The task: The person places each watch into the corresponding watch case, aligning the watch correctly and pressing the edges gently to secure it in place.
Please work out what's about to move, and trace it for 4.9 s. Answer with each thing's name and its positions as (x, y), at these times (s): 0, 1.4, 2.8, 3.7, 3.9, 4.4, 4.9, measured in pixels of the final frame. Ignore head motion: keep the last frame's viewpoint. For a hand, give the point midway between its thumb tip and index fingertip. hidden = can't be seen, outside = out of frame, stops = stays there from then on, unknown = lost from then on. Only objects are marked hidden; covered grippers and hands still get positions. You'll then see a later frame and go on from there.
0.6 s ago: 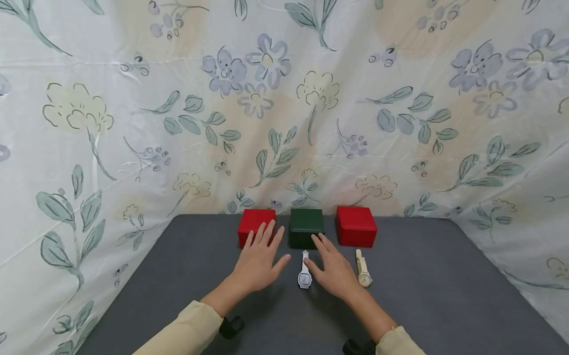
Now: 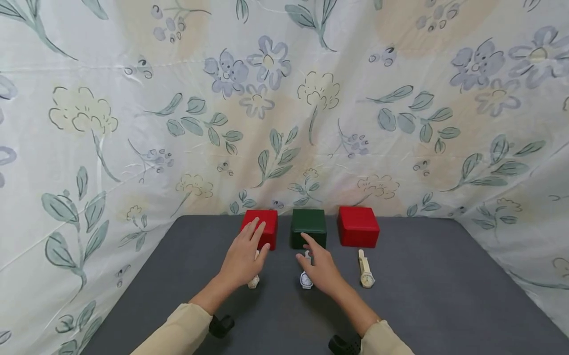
left hand: (269, 237) (248, 229) (252, 226) (252, 224) (253, 231) (262, 232) (264, 233)
right hand: (301, 245) (276, 233) stops

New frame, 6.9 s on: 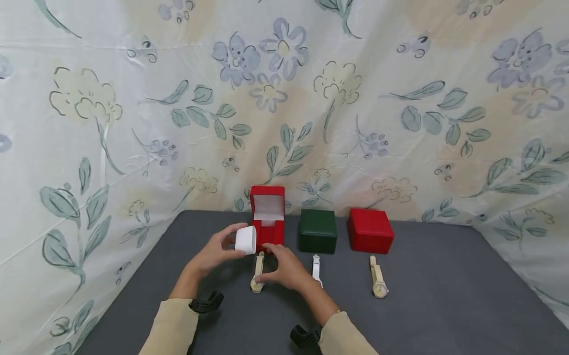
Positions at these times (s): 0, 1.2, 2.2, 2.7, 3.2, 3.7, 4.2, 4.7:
cream wristwatch: (257, 280) (260, 279) (276, 265) (272, 256) (272, 242) (274, 245) (268, 236) (270, 235)
white watch cushion: (246, 240) (247, 245) (257, 256) (257, 248) (255, 237) (260, 244) (257, 234) (259, 236)
left hand: (248, 239) (249, 245) (257, 253) (259, 245) (257, 237) (264, 242) (256, 232) (259, 233)
right hand: (260, 263) (261, 263) (272, 241) (274, 237) stops

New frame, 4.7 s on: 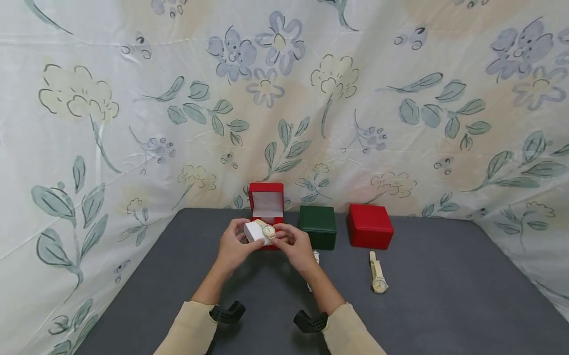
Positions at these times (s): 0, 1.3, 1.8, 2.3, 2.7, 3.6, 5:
cream wristwatch: (269, 232) (273, 235) (276, 237) stops
white watch cushion: (257, 233) (266, 237) (269, 239) (270, 239) (269, 241) (271, 241) (277, 243)
left hand: (257, 230) (266, 232) (267, 235) (269, 236) (269, 237) (271, 237) (276, 241)

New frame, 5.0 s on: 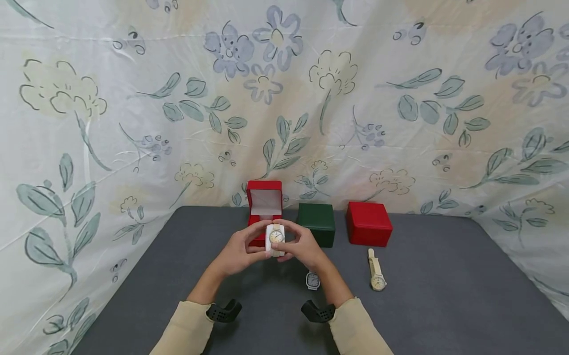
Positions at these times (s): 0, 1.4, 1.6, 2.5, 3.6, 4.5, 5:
red watch box: (265, 215) (265, 215) (265, 215) (265, 215) (264, 225) stops
cream wristwatch: (276, 237) (264, 222) (264, 225) (264, 225) (264, 225) hidden hidden
white watch cushion: (275, 241) (264, 226) (264, 228) (264, 229) (264, 229) hidden hidden
left hand: (274, 238) (263, 223) (263, 225) (246, 199) (252, 196) (254, 217) (258, 206)
right hand: (274, 234) (273, 225) (272, 226) (278, 226) (281, 202) (278, 219) (288, 211)

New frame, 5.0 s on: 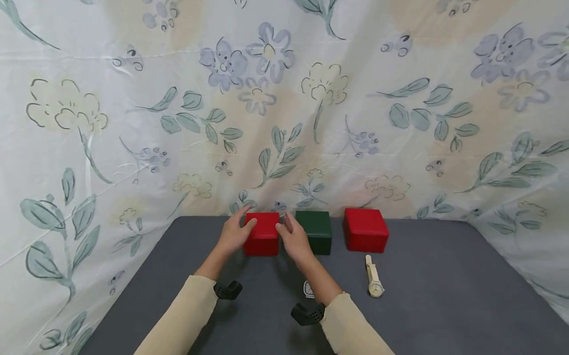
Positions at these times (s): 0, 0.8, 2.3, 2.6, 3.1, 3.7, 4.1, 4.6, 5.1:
white watch cushion: hidden hidden (313, 233) (313, 233) (313, 233) (310, 223) (299, 238) (295, 249) (296, 253)
left hand: (255, 214) (304, 224) (305, 210) (312, 222) (312, 235) (312, 226) (300, 238) (298, 248) (298, 252)
right hand: (284, 218) (328, 221) (324, 238) (326, 238) (327, 238) (327, 237) (327, 237) (326, 230) (311, 273)

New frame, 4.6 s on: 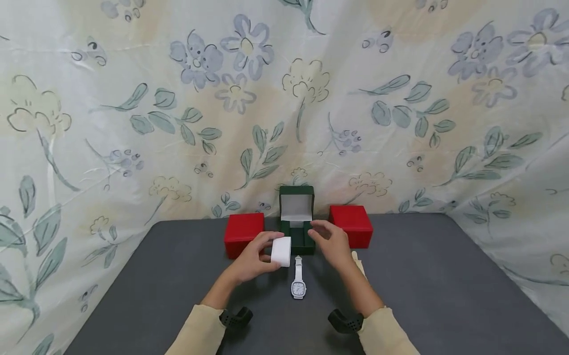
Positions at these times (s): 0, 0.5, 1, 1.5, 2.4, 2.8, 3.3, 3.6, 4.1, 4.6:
white wristwatch: (299, 284) (299, 284) (302, 280) (307, 274) (300, 242) (301, 247) (296, 242) (289, 240) (302, 252) (302, 251)
white watch cushion: (281, 251) (281, 255) (281, 265) (287, 273) (288, 254) (284, 257) (282, 246) (277, 243) (294, 250) (299, 253)
left hand: (284, 250) (284, 254) (284, 263) (290, 270) (289, 253) (287, 255) (284, 245) (282, 242) (292, 244) (300, 250)
right hand: (311, 230) (298, 274) (299, 277) (300, 272) (301, 252) (301, 260) (300, 258) (296, 258) (302, 246) (302, 246)

